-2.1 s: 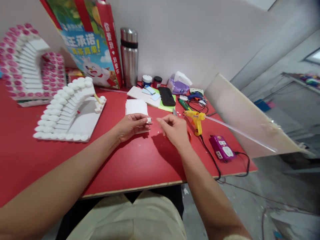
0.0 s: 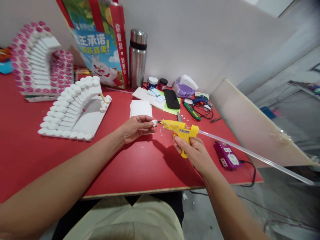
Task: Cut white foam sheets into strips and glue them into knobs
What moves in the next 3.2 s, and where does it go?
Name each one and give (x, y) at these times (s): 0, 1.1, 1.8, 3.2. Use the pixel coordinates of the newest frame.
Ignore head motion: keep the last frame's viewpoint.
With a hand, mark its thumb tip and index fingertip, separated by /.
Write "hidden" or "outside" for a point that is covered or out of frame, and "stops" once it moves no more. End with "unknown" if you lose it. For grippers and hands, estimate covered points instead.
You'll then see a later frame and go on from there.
yellow hot glue gun: (182, 131) (183, 130) (202, 125) (208, 126)
right hand: (175, 137)/(181, 152) (176, 135)/(181, 151) (191, 130)/(195, 144) (165, 120)/(161, 118)

